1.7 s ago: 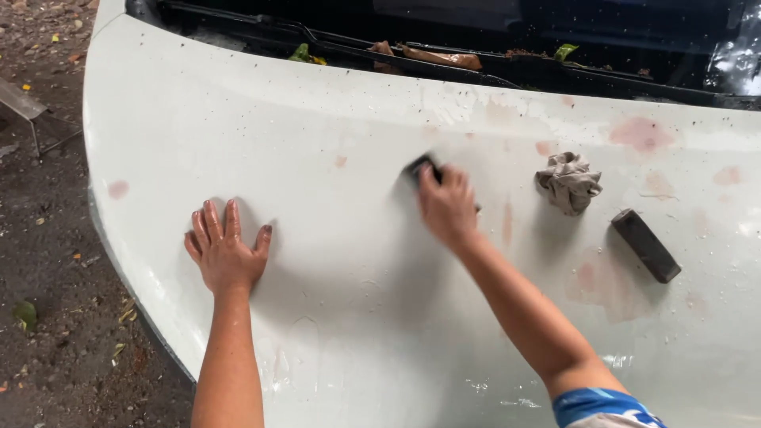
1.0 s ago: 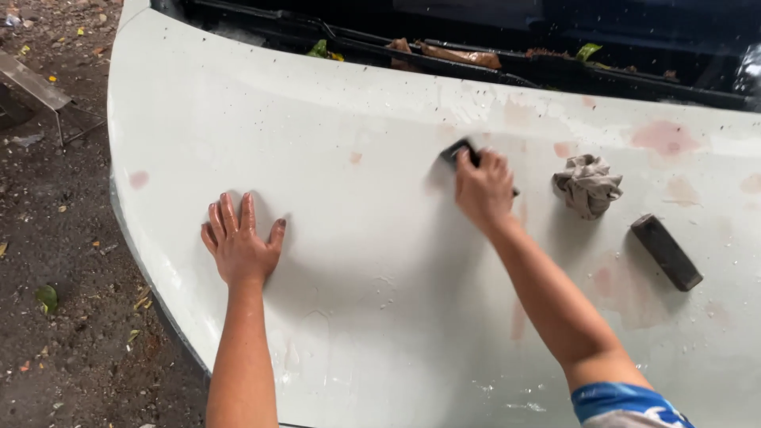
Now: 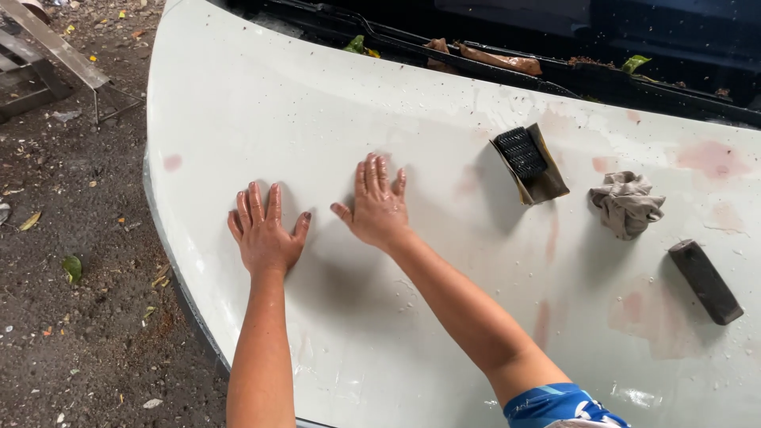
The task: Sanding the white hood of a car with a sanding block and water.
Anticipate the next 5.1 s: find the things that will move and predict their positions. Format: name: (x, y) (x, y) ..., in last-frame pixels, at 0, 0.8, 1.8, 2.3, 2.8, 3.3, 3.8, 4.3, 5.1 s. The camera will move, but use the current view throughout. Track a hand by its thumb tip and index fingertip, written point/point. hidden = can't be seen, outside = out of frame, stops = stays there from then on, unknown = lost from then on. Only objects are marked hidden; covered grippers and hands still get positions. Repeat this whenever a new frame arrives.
black sanding block wrapped in sandpaper: (529, 163) (529, 163) (496, 177) (506, 165) (496, 179) (494, 157) (486, 157) (473, 165) (501, 158)
right hand: (334, 203)/(363, 162) (351, 193)/(375, 155) (474, 182)/(481, 157) (489, 180)/(487, 157) (484, 179)/(478, 158) (473, 164)/(476, 141) (472, 166)/(473, 143) (460, 174)/(463, 152) (477, 164)/(484, 143)

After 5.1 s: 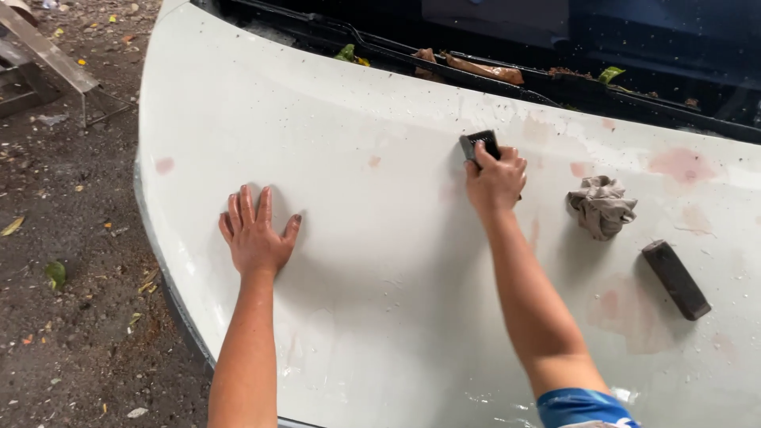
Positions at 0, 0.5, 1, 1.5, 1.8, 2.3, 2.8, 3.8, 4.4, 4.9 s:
black sanding block wrapped in sandpaper: (489, 163) (466, 168) (479, 177) (486, 170) (484, 175) (469, 182) (483, 179) (458, 175) (478, 156) (423, 208)
right hand: (466, 168)/(473, 148) (452, 172)/(457, 153) (461, 183)/(465, 163) (468, 175)/(472, 156) (470, 181)/(472, 160) (463, 180)/(463, 160) (465, 176)/(473, 156) (443, 182)/(445, 161) (452, 165)/(453, 145) (422, 204)/(426, 182)

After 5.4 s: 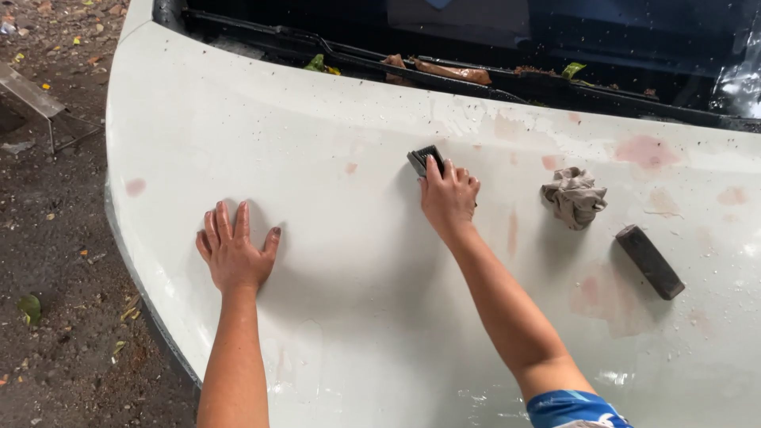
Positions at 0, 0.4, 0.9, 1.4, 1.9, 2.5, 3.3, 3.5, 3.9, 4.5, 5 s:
black sanding block wrapped in sandpaper: (439, 177) (437, 177) (425, 198) (484, 157) (442, 164) (469, 158) (440, 154) (457, 158) (485, 162) (407, 156) (402, 147)
right hand: (417, 192)/(422, 169) (421, 189)/(428, 165) (424, 192)/(426, 171) (461, 162)/(466, 144) (442, 159)/(450, 138) (452, 153)/(454, 134) (428, 152)/(432, 138) (433, 153)/(430, 137) (459, 161)/(461, 140) (412, 157)/(409, 144) (405, 153)/(399, 133)

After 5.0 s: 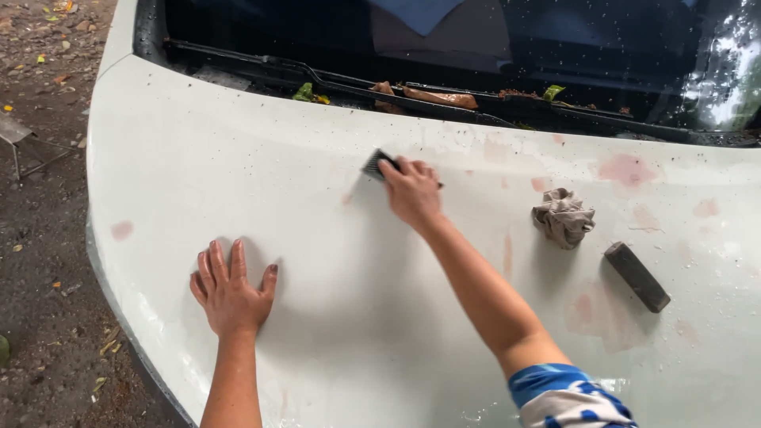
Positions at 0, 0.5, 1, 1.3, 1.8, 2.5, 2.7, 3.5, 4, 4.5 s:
black sanding block wrapped in sandpaper: (398, 174) (440, 175) (463, 155) (461, 152) (450, 146) (474, 177) (442, 178) (381, 191) (434, 191) (462, 190)
right hand: (401, 180)/(394, 161) (433, 176)/(426, 161) (447, 169)/(441, 151) (443, 168)/(437, 147) (433, 164)/(428, 143) (455, 181)/(456, 157) (434, 180)/(435, 156) (378, 193)/(374, 170) (425, 196)/(420, 172) (441, 190)/(444, 168)

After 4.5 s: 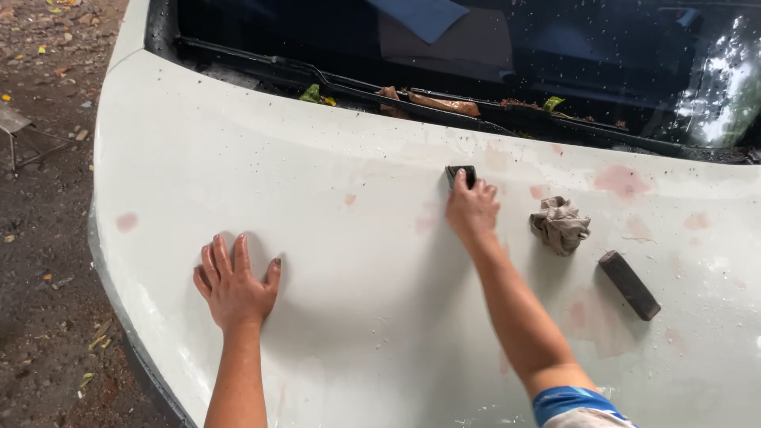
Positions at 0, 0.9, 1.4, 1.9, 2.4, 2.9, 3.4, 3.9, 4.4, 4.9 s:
black sanding block wrapped in sandpaper: (467, 193) (447, 191) (442, 184) (465, 189) (482, 178) (443, 178) (414, 192) (456, 200) (425, 221) (517, 415)
left hand: (277, 260)/(242, 236) (276, 259)/(241, 234) (277, 260)/(242, 234) (275, 261)/(240, 236) (276, 259)/(239, 234) (275, 259)/(240, 233) (274, 260)/(239, 235) (271, 259)/(236, 234) (264, 258)/(229, 232) (372, 252)/(332, 217)
right hand: (447, 191)/(451, 171) (433, 191)/(430, 169) (430, 185)/(426, 164) (444, 188)/(440, 167) (459, 173)/(456, 154) (431, 183)/(426, 164) (415, 190)/(408, 171) (440, 198)/(435, 185) (408, 236)/(400, 221) (509, 424)/(510, 395)

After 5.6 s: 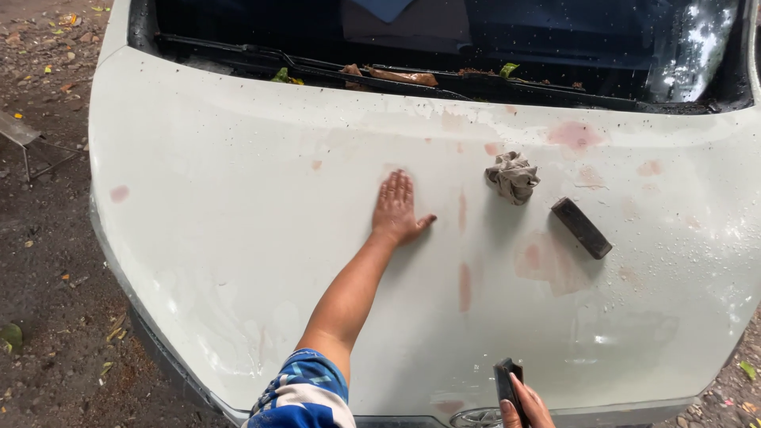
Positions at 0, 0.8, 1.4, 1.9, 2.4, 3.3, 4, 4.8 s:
black sanding block wrapped in sandpaper: (511, 394) (494, 279) (360, 232) (354, 243) (358, 168) (340, 156) (360, 170) (343, 151)
crumpled grey rag: (511, 177) (511, 177) (511, 177) (492, 164) (407, 155) (476, 189) stops
left hand: (432, 213)/(402, 175) (435, 241)/(423, 205) (377, 242)/(357, 204) (367, 258)/(366, 228) (371, 181)/(368, 160) (354, 165)/(353, 148) (371, 176)/(369, 156) (362, 160)/(353, 140)
right hand: (505, 401)/(515, 378) (482, 278)/(501, 251) (393, 255)/(399, 216) (472, 166)/(488, 155) (405, 155)/(407, 146) (462, 194)/(473, 182) stops

